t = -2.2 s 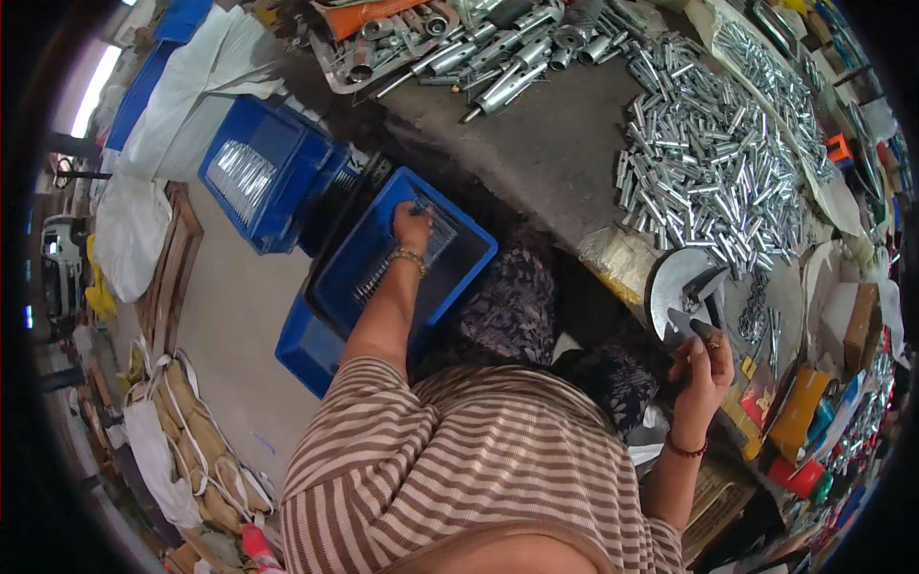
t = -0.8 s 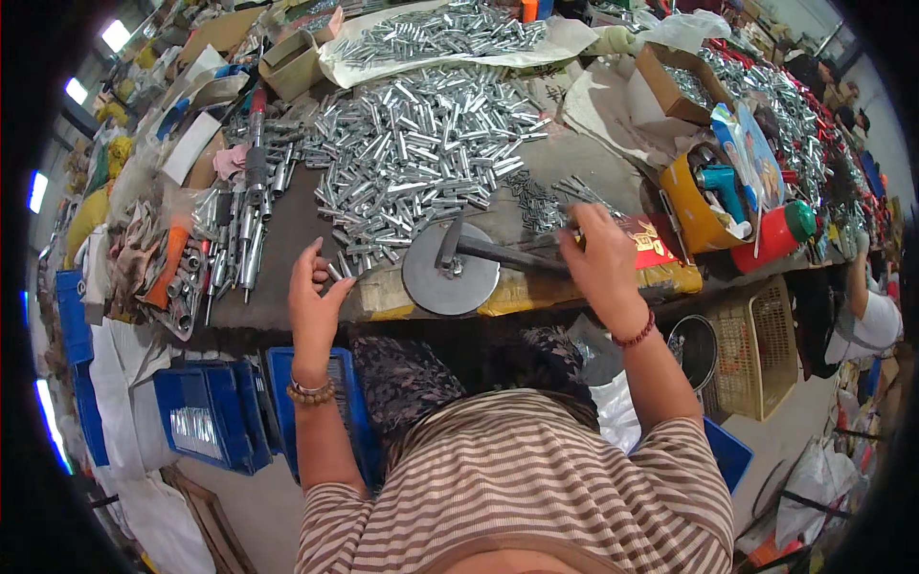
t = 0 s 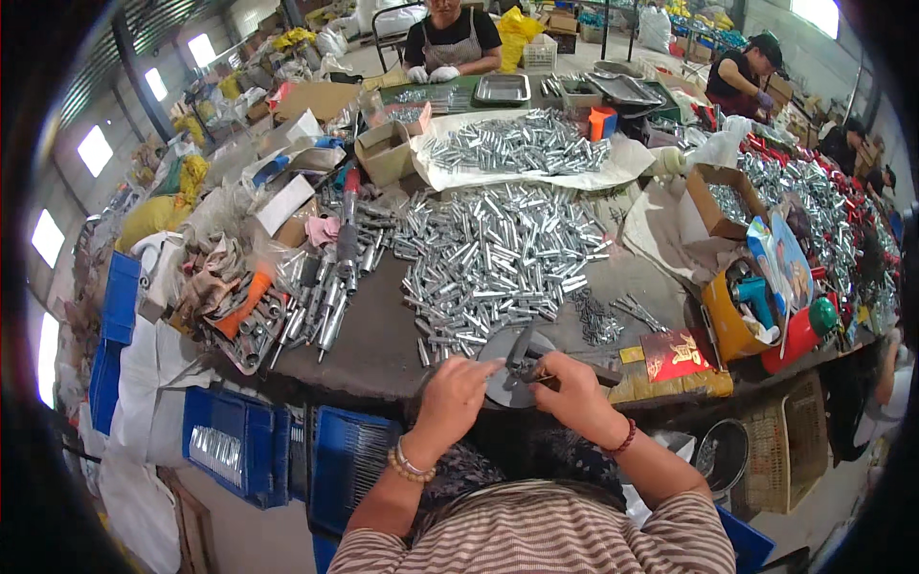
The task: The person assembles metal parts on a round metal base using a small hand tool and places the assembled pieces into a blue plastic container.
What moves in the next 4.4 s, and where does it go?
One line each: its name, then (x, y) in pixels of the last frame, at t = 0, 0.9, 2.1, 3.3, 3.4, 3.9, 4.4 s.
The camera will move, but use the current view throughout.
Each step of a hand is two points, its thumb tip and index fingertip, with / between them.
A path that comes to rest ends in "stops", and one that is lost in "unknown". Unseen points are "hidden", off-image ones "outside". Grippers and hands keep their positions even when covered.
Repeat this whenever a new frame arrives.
silver metal sleeve: (485, 367) (484, 379) (497, 380) (500, 381) (503, 379) (503, 378) (494, 383)
left hand: (480, 383)/(495, 358) (490, 384)/(488, 372) (487, 384)/(490, 375) (495, 384)/(496, 374) (496, 384)/(496, 374) (496, 384)/(494, 376) (489, 387)/(486, 382)
right hand: (537, 388)/(539, 373) (546, 387)/(552, 380) (535, 384)/(528, 378) (535, 372)/(538, 357) (527, 377)/(530, 363) (520, 380)/(521, 367) (516, 387)/(509, 378)

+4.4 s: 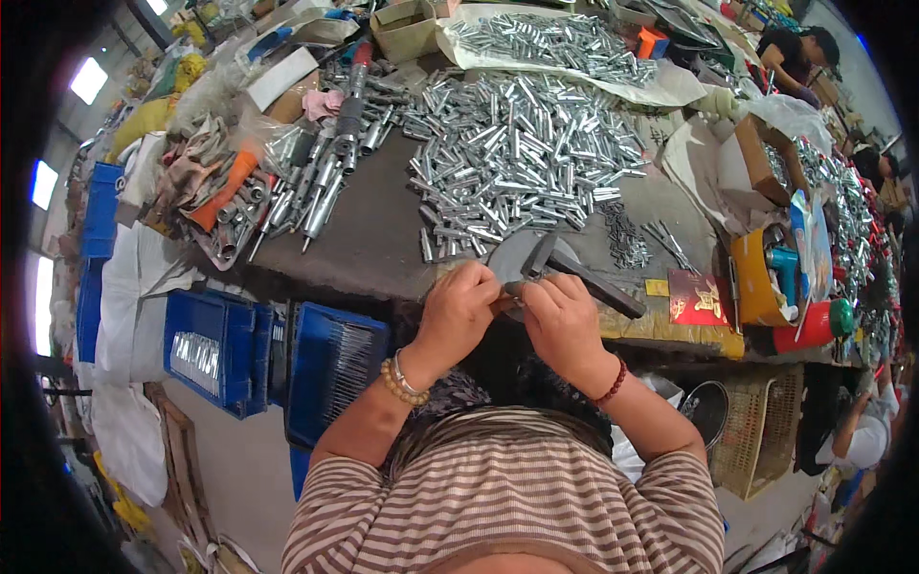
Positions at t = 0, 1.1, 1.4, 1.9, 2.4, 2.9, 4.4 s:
silver metal sleeve: (501, 294) (507, 299) (508, 300) (507, 291) (412, 299) (346, 329) hidden
thin metal rod: hidden hidden (535, 311) (518, 329) (430, 340) (366, 332) hidden
left hand: (495, 297)/(492, 292) (498, 293)/(495, 287) (500, 304)/(500, 295) (493, 307)/(483, 271) (415, 318)/(399, 294) (352, 329)/(340, 326) (473, 284)/(456, 239)
right hand: (527, 302)/(521, 291) (575, 285)/(568, 267) (554, 325)/(563, 317) (521, 354)/(529, 335) (545, 316)/(549, 282) (570, 300)/(574, 269) (658, 235)/(659, 230)

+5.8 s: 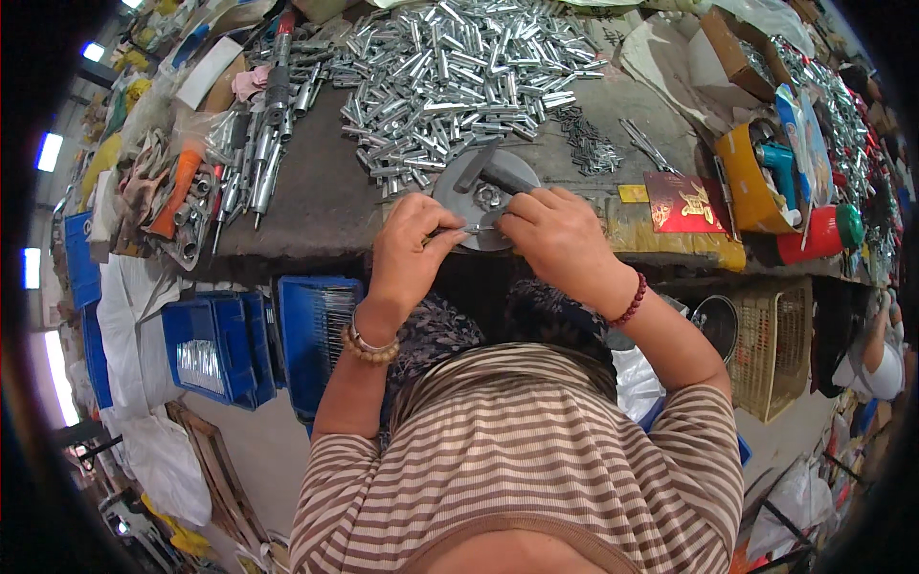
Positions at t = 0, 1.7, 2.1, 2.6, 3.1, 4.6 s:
small hammer: (513, 182) (513, 182) (513, 182) (513, 182) (528, 201) (531, 177)
thin metal rod: (487, 230) (475, 225) (481, 226) (497, 226) (509, 227) (502, 222)
left hand: (458, 237)/(453, 226) (451, 233)/(455, 226) (459, 235)/(455, 228) (461, 234)/(456, 228) (460, 235)/(457, 226) (458, 239)/(475, 216)
right hand: (519, 240)/(510, 231) (493, 232)/(485, 221) (491, 231)/(483, 218) (507, 227)/(497, 204) (564, 238)/(549, 211) (539, 220)/(542, 201)

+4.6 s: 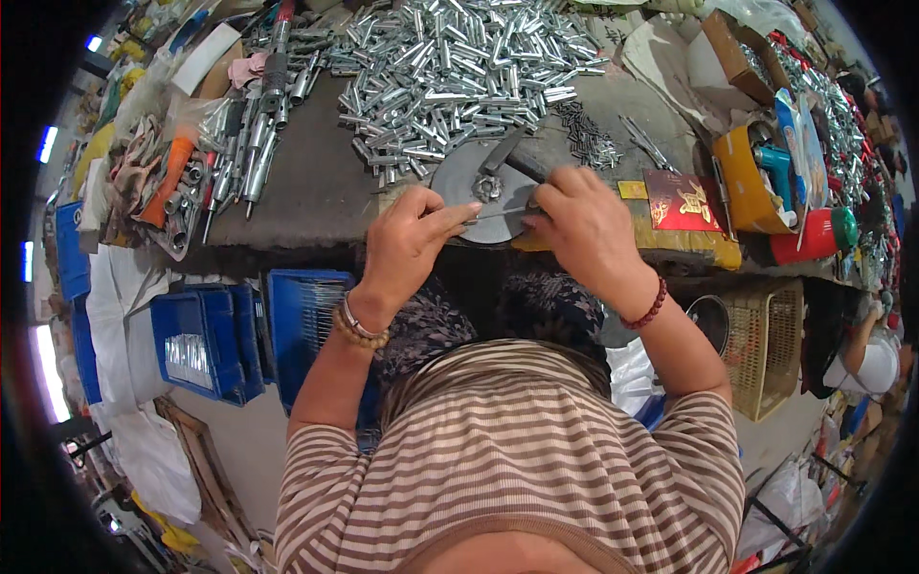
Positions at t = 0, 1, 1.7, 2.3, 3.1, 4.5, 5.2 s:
small hammer: (534, 169) (540, 172) (519, 217) (547, 197) (534, 173) stops
silver metal sleeve: (467, 220) (468, 221) (465, 215) (468, 219) (469, 224) (323, 297) hidden
thin metal rod: (503, 214) (514, 216) (502, 213) (509, 214) (496, 253) (344, 294) hidden
left hand: (457, 230)/(476, 206) (456, 227)/(471, 207) (457, 225)/(456, 214) (456, 228)/(452, 217) (447, 223)/(448, 203) (326, 295)/(316, 299) (384, 177)/(379, 160)
right hand: (540, 212)/(544, 193) (565, 200)/(560, 174) (563, 249)/(537, 235) (564, 245)/(534, 223) (517, 267)/(526, 254) (540, 224)/(537, 218) (523, 249)/(518, 244)

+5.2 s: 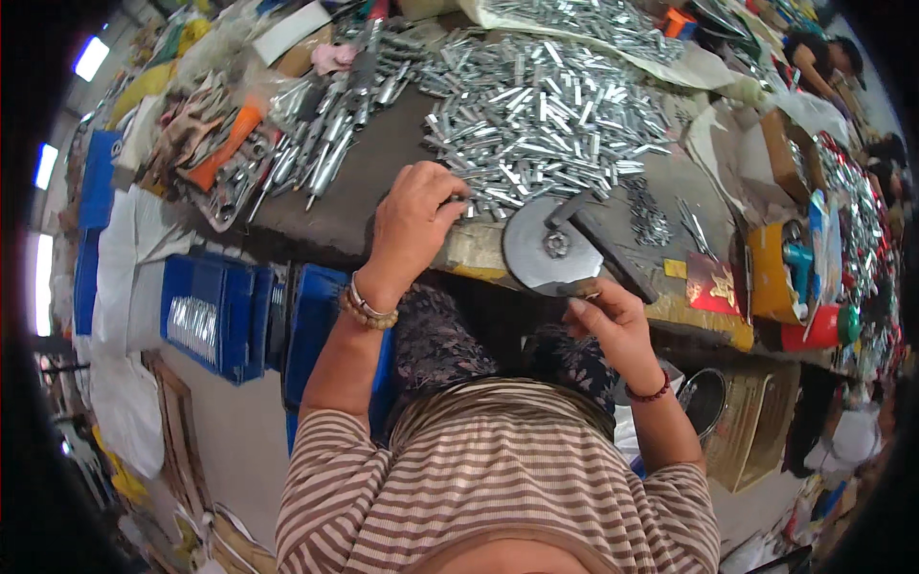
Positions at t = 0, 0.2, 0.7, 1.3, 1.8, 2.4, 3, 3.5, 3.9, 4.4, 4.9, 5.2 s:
small hammer: (600, 248) (600, 248) (600, 248) (600, 248) (600, 248) (600, 248) (600, 248) (600, 248) (600, 248) (600, 248) (597, 251) (582, 271)
silver metal sleeve: (467, 208) (465, 205) (449, 195) (523, 258) (519, 255) (530, 263) stops
left hand: (458, 205)/(457, 188) (458, 203)/(457, 190) (453, 208)/(453, 186) (512, 263)/(512, 247) (515, 263)/(515, 249) (514, 265)/(522, 254) (511, 269)/(517, 258) (518, 267)/(522, 255) (521, 267)/(524, 256) (518, 264)/(521, 253) (516, 265)/(522, 253) (510, 261)/(520, 250)
right hand: (574, 303)/(569, 298) (585, 322)/(583, 321) (697, 241)/(698, 237) (584, 280)/(587, 273) (571, 286)/(569, 273) (567, 285)/(563, 277) (641, 244)/(644, 240) (583, 266)/(591, 255) (550, 267)/(558, 253) (547, 270)/(549, 259) (616, 286)/(613, 259) (607, 306)/(591, 286)

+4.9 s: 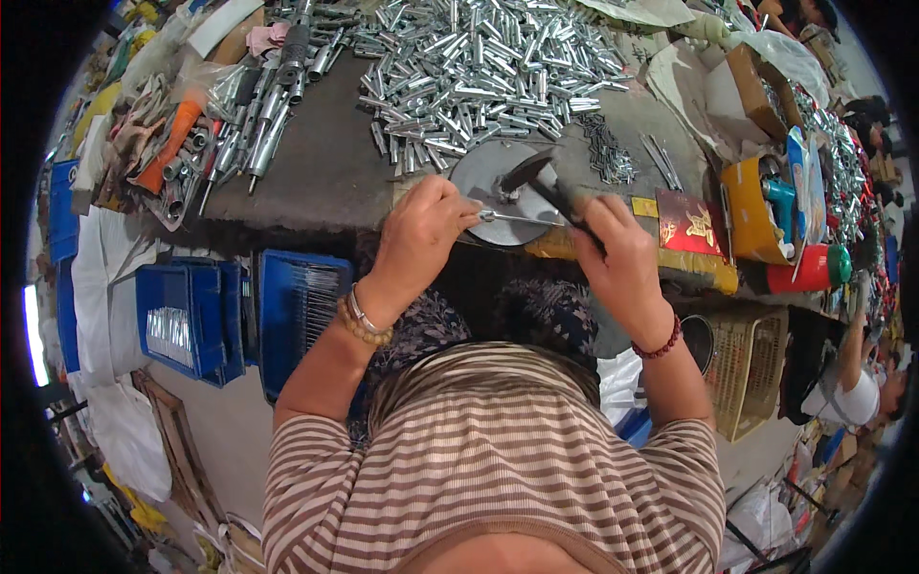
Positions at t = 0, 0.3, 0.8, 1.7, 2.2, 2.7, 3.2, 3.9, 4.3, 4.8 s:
small hammer: (553, 194) (537, 217) (567, 216) (558, 182) (558, 182) (556, 178) (552, 214) (550, 184) stops
silver metal sleeve: (484, 215) (482, 214) (483, 216) (483, 211) (478, 216) (477, 219) (478, 218) (477, 223) (473, 224) (324, 261)
thin metal rod: (526, 220) (508, 217) (523, 219) (521, 213) (512, 221) (516, 224) (515, 219) (507, 249) (491, 271) (359, 287)
left hand: (468, 220)/(473, 205) (461, 216)/(471, 203) (463, 219)/(472, 204) (462, 220)/(490, 199) (459, 221)/(486, 201) (456, 224)/(483, 208) (461, 223)/(466, 210) (461, 219)/(465, 204) (464, 240)/(449, 202) (335, 268)/(317, 258)
right hand: (579, 230)/(572, 201) (572, 253)/(549, 232) (576, 250)/(562, 227) (559, 221)/(560, 201) (543, 237)/(552, 220) (559, 224)/(551, 199) (571, 251)/(553, 225) (524, 270)/(535, 254) (495, 302)/(500, 277) (536, 238)/(537, 206)

